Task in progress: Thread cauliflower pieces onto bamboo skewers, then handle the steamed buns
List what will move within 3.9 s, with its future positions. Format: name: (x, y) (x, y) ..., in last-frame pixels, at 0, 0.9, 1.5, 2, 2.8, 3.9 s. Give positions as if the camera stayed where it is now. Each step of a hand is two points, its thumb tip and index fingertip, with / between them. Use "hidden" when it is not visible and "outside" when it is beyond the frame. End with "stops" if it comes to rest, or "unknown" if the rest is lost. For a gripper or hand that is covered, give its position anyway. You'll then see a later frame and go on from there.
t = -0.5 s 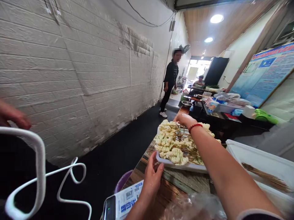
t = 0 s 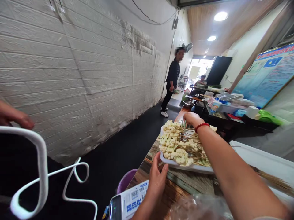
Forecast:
white tray of cauliflower skewers: (185, 149) outside outside outside outside hidden
green-handled scissors: hidden outside outside hidden hidden (233, 194)
empty clear plastic bag: (198, 210) outside outside outside outside (207, 205)
left hand: (166, 163)/(161, 153) outside/(201, 201) outside/(221, 218) outside (207, 210)/(210, 198) outside/(197, 189)

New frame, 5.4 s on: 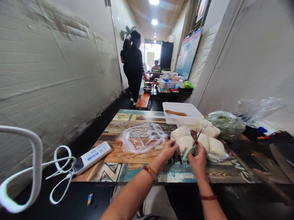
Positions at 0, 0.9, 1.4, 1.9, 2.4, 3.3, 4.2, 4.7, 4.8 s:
green-handled scissors: (194, 145) (211, 167) (203, 159) (194, 153) (199, 156) hidden hidden hidden hidden
plastic bag of steamed buns: hidden (182, 151) (179, 153) (180, 154) (182, 155) (182, 167) stops
right hand: (188, 147)/(197, 141) (205, 167)/(207, 160) (195, 162)/(200, 153) (189, 155)/(194, 147) (200, 162)/(200, 153) (183, 153)/(184, 151) (187, 148)/(184, 150) (184, 151)/(182, 148) (183, 152)/(181, 149)

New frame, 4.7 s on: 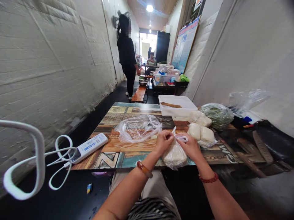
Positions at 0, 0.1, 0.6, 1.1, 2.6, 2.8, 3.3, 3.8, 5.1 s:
plastic bag of steamed buns: (175, 153) (174, 153) (174, 155) (175, 155) (172, 153) (172, 154) (174, 153) (177, 154) (170, 149)
left hand: (172, 137)/(173, 139) (172, 137)/(173, 139) (170, 139)/(172, 139) (171, 139)/(171, 139) (166, 130)/(166, 132) (167, 128)/(166, 133) (166, 129)/(164, 126) (175, 142)/(177, 139) (150, 129)/(151, 131)
right hand: (177, 139)/(175, 137) (176, 139)/(174, 138) (174, 140)/(174, 139) (175, 141)/(175, 140) (174, 137)/(174, 135) (172, 140)/(171, 136) (182, 136)/(180, 136) (182, 137)/(178, 134) (195, 136)/(191, 138)

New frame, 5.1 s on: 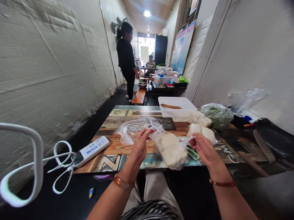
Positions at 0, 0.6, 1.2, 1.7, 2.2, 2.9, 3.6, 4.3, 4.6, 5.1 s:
empty clear plastic bag: (136, 130) (136, 130) (136, 130) (136, 130) (136, 130) (139, 136) stops
plastic bag of steamed buns: (171, 150) (175, 151) (175, 153) (176, 137) (175, 136) (175, 136) (177, 135) (178, 137) (178, 138) (177, 136)
white steamed bun: hidden hidden (169, 144) (170, 134) (169, 134) (169, 134) (170, 131) (172, 136) stops
white steamed bun: hidden hidden (176, 156) (181, 133) (180, 133) (180, 133) (181, 131) (182, 133) stops
left hand: (151, 131)/(152, 133) (164, 137)/(167, 126) (160, 155)/(162, 138) (170, 157)/(168, 141) (145, 154)/(145, 144) (142, 145)/(143, 133) (161, 144)/(168, 135) (168, 132)/(167, 127) (165, 129)/(166, 131) (165, 133)/(164, 134)
right hand: (195, 136)/(191, 138) (188, 143)/(185, 135) (183, 183)/(175, 173) (183, 145)/(187, 138) (160, 146)/(158, 137) (149, 131)/(149, 124) (172, 144)/(169, 135) (173, 153)/(171, 152) (183, 151)/(179, 151) (172, 147)/(175, 137)

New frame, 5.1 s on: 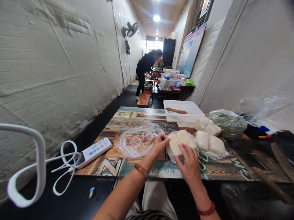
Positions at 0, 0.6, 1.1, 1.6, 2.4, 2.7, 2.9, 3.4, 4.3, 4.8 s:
plastic bag of steamed buns: (181, 144) (178, 145) (177, 150) (176, 153) (179, 163) stops
white steamed bun: (175, 144) (175, 144) (176, 148) (174, 144) (174, 148) (173, 148) (174, 148) (174, 148) (171, 147) (171, 148)
white steamed bun: (186, 139) (187, 139) (186, 141) (186, 142) (185, 145) (187, 146) stops
left hand: (169, 139)/(167, 140) (163, 144)/(166, 142) (171, 161)/(175, 153) (172, 141)/(173, 143) (176, 147)/(173, 138) (174, 150)/(176, 137) (178, 149)/(176, 134) (179, 144)/(176, 137) (179, 151)/(172, 134) (177, 151)/(177, 140)
right hand: (175, 155)/(179, 145) (184, 150)/(186, 145) (191, 147)/(191, 144) (176, 156)/(178, 149) (186, 148)/(183, 138) (187, 145)/(187, 135) (184, 145)/(188, 134) (187, 143)/(191, 138) (185, 147)/(191, 135) (189, 147)/(188, 137)

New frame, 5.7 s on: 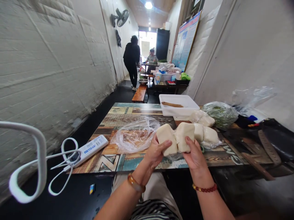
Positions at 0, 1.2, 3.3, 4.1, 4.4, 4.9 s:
green-handled scissors: hidden hidden (209, 171) (159, 153) (156, 150) (152, 149)
white steamed bun: (167, 139) (158, 141) (139, 147) (133, 144) (130, 143) (131, 143)
white steamed bun: (185, 137) (175, 133) (181, 139) stops
left hand: (172, 142)/(169, 130) (159, 149)/(154, 132) (138, 145)/(142, 138) (135, 143)/(138, 138) (131, 141)/(134, 136) (133, 142)/(136, 138)
right hand: (185, 136)/(183, 131) (174, 139)/(175, 129) (199, 176)/(194, 160) (157, 165)/(153, 146) (154, 164)/(150, 144) (149, 161)/(145, 144)

